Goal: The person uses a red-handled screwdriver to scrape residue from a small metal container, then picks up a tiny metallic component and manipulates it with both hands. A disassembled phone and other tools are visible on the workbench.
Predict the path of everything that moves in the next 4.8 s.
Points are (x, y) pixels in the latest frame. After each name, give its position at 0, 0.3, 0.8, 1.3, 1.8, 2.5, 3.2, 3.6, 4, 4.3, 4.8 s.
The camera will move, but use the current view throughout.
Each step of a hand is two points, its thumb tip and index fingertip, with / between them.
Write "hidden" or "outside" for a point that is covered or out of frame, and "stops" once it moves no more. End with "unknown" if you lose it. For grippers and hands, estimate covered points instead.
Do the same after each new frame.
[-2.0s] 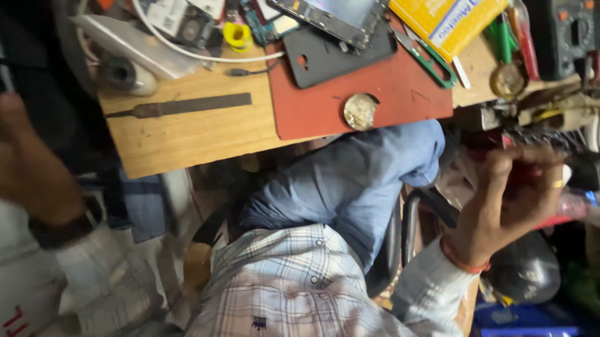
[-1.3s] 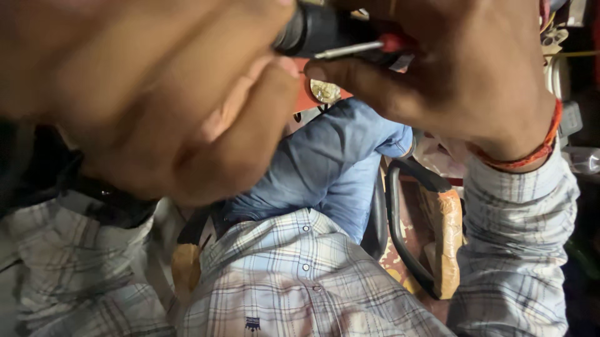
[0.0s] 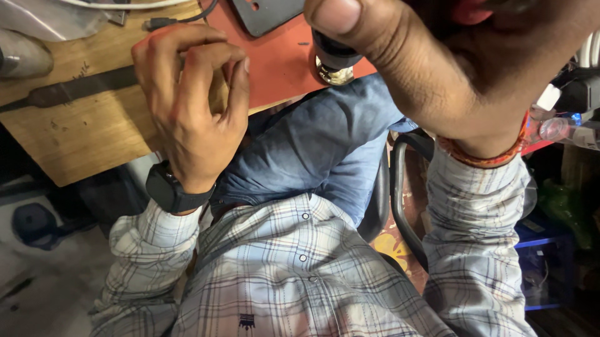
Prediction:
black hot air gun with hose: (336, 47) (339, 45) (339, 43) (342, 38) (344, 41) (346, 39) (346, 42) (350, 39) (352, 38) stops
left hand: (241, 63)/(234, 61) (239, 60)/(235, 56) (232, 56)/(225, 49) (231, 49)/(220, 46) (232, 56)/(221, 53) (227, 56)/(221, 51) (222, 60)/(218, 49) (224, 55)/(218, 45) stops
right hand: (377, 21)/(402, 2) (379, 20)/(403, 2) (381, 21)/(404, 4) (385, 24)/(405, 4) (388, 32)/(407, 13) (390, 33)/(410, 14) (390, 40)/(409, 22) (396, 38)/(415, 20) (399, 36)/(418, 18) (402, 36)/(421, 18) (404, 35)/(422, 18)

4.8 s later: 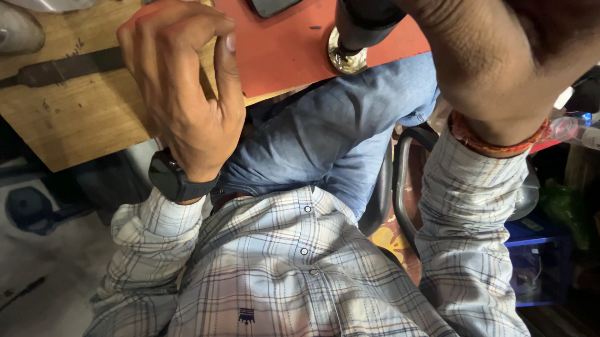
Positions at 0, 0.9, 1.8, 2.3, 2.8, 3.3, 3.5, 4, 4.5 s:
red-handled screwdriver: hidden outside hidden hidden (436, 12) outside outside (410, 13) (418, 33)
black hot air gun with hose: (367, 19) outside hidden hidden hidden hidden hidden hidden hidden
left hand: (226, 34)/(222, 24) (126, 211)/(52, 267) outside unknown
right hand: (420, 20)/(442, 1) outside unknown

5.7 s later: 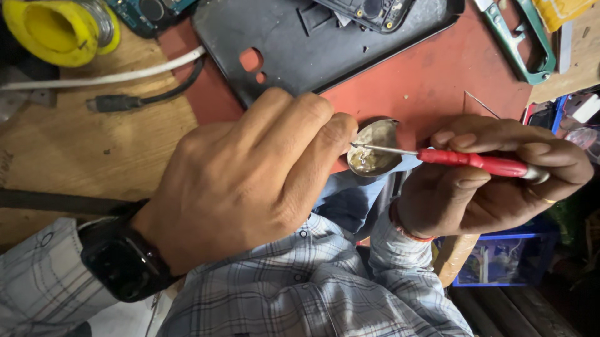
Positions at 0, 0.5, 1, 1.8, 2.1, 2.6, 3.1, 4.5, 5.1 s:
red-handled screwdriver: (450, 158) (446, 159) (445, 159) (445, 160) (456, 158) hidden hidden (461, 107) (461, 107)
tiny thin metallic component: (353, 144) (354, 147) (354, 146) (354, 145) (354, 146) (351, 147) (348, 149) (347, 158) (351, 165)
left hand: (326, 137)/(335, 109) (325, 137)/(338, 109) (326, 132)/(336, 107) (329, 130)/(335, 108) (326, 131)/(332, 109) (320, 136)/(329, 109) (323, 151)/(327, 123) (324, 161)/(316, 135) (329, 177)/(319, 148)
right hand: (474, 158)/(531, 155) (467, 171)/(524, 158) (463, 169)/(524, 160) (462, 162)/(521, 157) (472, 158)/(539, 161) (569, 183)/(573, 173) unknown

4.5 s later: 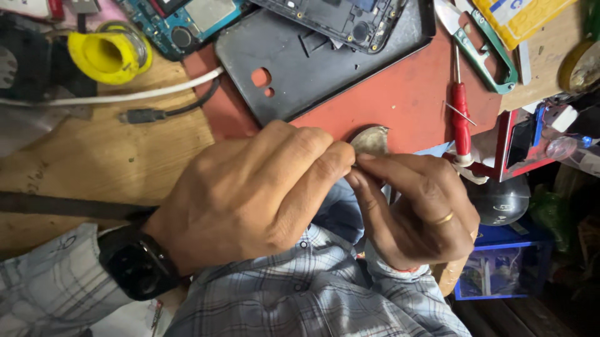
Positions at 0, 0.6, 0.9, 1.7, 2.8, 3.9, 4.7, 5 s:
small round metal container: (371, 143) (371, 143) (371, 143) (371, 143) (371, 143) (371, 143) (371, 143) (336, 174)
tiny thin metallic component: (354, 165) (356, 172) (373, 174) (387, 174) (353, 198) (246, 160) (269, 241) (262, 242)
left hand: (340, 160)/(333, 139) (344, 175)/(337, 149) (339, 167)/(325, 136) (288, 159)/(265, 150) (333, 211)/(328, 195) (230, 165)/(225, 151) (244, 236)/(231, 239) (243, 237)/(227, 237)
right hand: (348, 164)/(381, 156) (351, 165)/(378, 162) (366, 166)/(397, 165) (381, 166)/(407, 165) (342, 189)/(376, 177) (369, 213)/(406, 204) (324, 222)/(383, 185) (343, 212)/(402, 180)

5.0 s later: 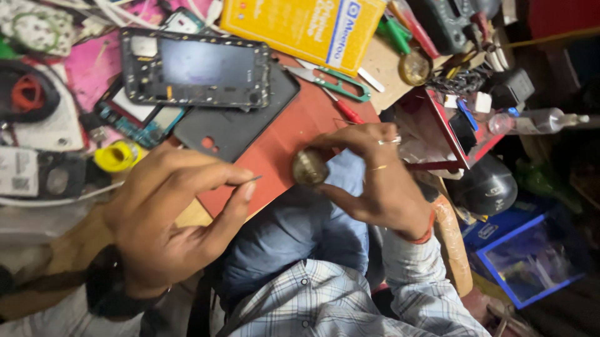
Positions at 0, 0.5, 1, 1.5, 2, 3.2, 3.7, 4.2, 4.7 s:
small round metal container: (310, 167) (377, 70) stops
tiny thin metallic component: (256, 178) (262, 167) (290, 178) (287, 159) (293, 157) (296, 157) hidden hidden hidden
left hand: (245, 181)/(234, 174) (256, 165)/(245, 158) (282, 182)/(275, 173) (277, 164)/(269, 154) (281, 159)/(276, 147) (282, 162)/(278, 147) (277, 224)/(291, 209) (291, 241)/(287, 233) (281, 199)/(275, 196)
right hand: (322, 185)/(335, 134) (412, 90)/(466, 57) (368, 119)/(383, 107) (299, 164)/(310, 147) (299, 165)/(308, 153) (302, 155)/(309, 152) (330, 203)/(332, 192) (416, 177)/(422, 166) (407, 171)/(384, 168)

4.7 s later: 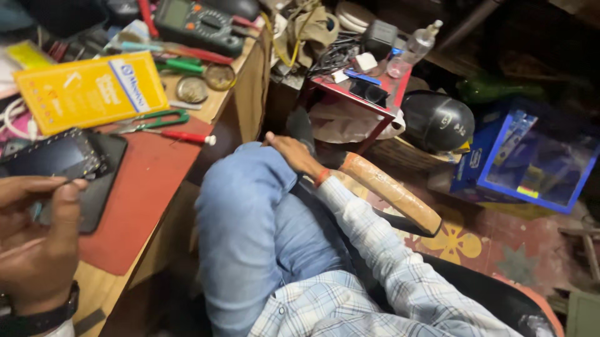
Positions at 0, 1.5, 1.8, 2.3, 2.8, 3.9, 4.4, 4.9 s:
tiny thin metallic component: hidden (35, 175) (31, 167) (24, 151) (16, 131) (2, 131) outside (3, 149)
left hand: (72, 194)/(56, 193) (27, 184)/(4, 178) (21, 167)/(6, 164) (3, 140)/outside (14, 140)/outside (4, 140)/outside outside (1, 159)/outside
right hand: (261, 127)/(256, 138) (163, 169)/(174, 115) (153, 176)/(177, 122) (165, 163)/(183, 111) (156, 150)/(168, 96) outside outside outside

